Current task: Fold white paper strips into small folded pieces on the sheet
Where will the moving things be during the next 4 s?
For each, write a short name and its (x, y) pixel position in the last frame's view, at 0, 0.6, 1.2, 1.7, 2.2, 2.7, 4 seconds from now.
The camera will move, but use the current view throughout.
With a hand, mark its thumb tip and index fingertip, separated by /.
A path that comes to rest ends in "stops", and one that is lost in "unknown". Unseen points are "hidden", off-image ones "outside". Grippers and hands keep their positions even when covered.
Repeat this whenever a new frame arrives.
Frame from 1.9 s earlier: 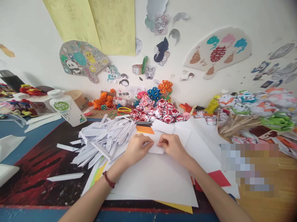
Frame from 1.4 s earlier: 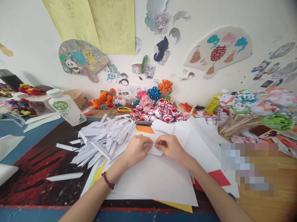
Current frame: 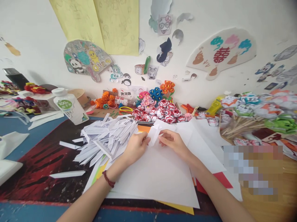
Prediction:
small white folded paper piece: (154, 136) (155, 143) (155, 142) (156, 143) stops
left hand: (149, 138)/(147, 144) (148, 142)/(147, 144) (148, 143)/(152, 142) (152, 142)/(153, 142) (151, 144)/(153, 144) (152, 144)/(154, 143) (152, 146)/(152, 145)
right hand: (159, 137)/(158, 135) (161, 146)/(162, 146) (160, 145)/(159, 141) (161, 144)/(157, 139) (161, 143)/(159, 141) (161, 143)/(160, 143) (163, 143)/(162, 146)

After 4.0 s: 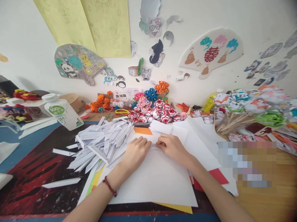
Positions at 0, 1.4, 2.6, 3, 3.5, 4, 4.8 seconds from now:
left hand: (148, 147)/(149, 147) (147, 152)/(148, 153) (150, 148)/(146, 151) (149, 147)/(148, 145) (149, 146)/(147, 149) (145, 148)/(144, 150) (146, 151)/(145, 154)
right hand: (160, 144)/(159, 147) (164, 148)/(160, 151) (169, 145)/(165, 148) (157, 146)/(157, 145) (157, 145)/(156, 148) (160, 144)/(158, 147) (162, 148)/(162, 153)

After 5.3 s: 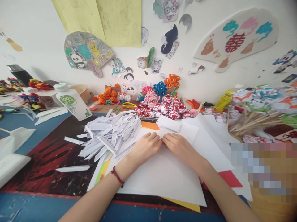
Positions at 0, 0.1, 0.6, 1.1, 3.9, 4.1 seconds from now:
small white folded paper piece: (161, 139) (162, 140) (161, 142) (160, 139) (174, 126) hidden
left hand: (158, 142)/(156, 145) (156, 143)/(155, 146) (153, 146)/(151, 148) (159, 143)/(155, 145) (172, 129)/(168, 130) (168, 122)/(168, 126)

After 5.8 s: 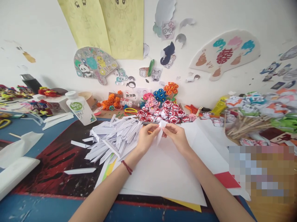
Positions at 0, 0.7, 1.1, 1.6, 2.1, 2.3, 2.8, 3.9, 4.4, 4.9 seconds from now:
small white folded paper piece: (161, 131) (160, 136) (159, 135) (158, 136) (163, 137) (167, 133) (168, 130) (166, 126) (161, 135) (161, 140)
left hand: (160, 128)/(161, 127) (160, 127)/(160, 128) (160, 127)/(159, 128) (159, 127)/(160, 130) (163, 129)/(162, 134) (167, 131)/(164, 139) (166, 132)/(163, 143) (160, 127)/(159, 133) (154, 126)/(154, 132) (154, 129)/(154, 129)
right hand: (163, 128)/(163, 129) (163, 129)/(163, 130) (162, 131)/(162, 130) (161, 131)/(161, 134) (166, 126)/(166, 130) (173, 122)/(172, 125) (176, 121)/(176, 124) (166, 127)/(162, 125) (161, 131)/(157, 131) (158, 135)/(155, 134)

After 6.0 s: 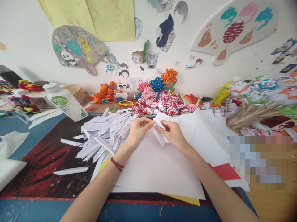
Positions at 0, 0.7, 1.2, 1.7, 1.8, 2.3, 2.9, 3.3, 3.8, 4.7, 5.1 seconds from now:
small white folded paper piece: (160, 131) (160, 132) (160, 134) (161, 133) (163, 131) (162, 132) (158, 115) (161, 114) (158, 115) stops
left hand: (156, 121)/(154, 124) (154, 121)/(154, 124) (153, 121)/(153, 124) (153, 123)/(152, 129) (154, 125)/(153, 130) (155, 122)/(155, 124) (155, 124)/(155, 129) (155, 128)/(159, 123) (155, 129)/(158, 130) (156, 122)/(151, 121) (156, 122)/(152, 128)
right hand: (156, 126)/(154, 126) (156, 126)/(156, 131) (156, 128)/(159, 134) (156, 126)/(159, 132) (159, 124)/(160, 129) (158, 126)/(157, 126) (160, 122)/(159, 125) (162, 121)/(163, 127) (161, 121)/(162, 128) (158, 126)/(157, 124) (158, 126)/(156, 126)

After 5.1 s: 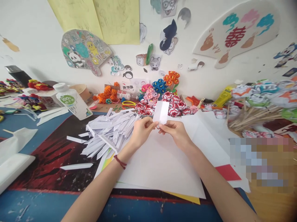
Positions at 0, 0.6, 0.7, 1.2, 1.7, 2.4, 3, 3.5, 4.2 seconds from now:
small white folded paper piece: (161, 113) (164, 115) (164, 115) (166, 115) (167, 115) (166, 116) (167, 113) (167, 114) (160, 131)
right hand: (161, 125)/(159, 126) (161, 126)/(159, 125) (162, 125)/(160, 125) (162, 125)/(160, 125) (162, 125)/(160, 126) (162, 125)/(162, 126) (164, 123)/(163, 125) (163, 123)/(162, 125) (156, 131)/(155, 132)

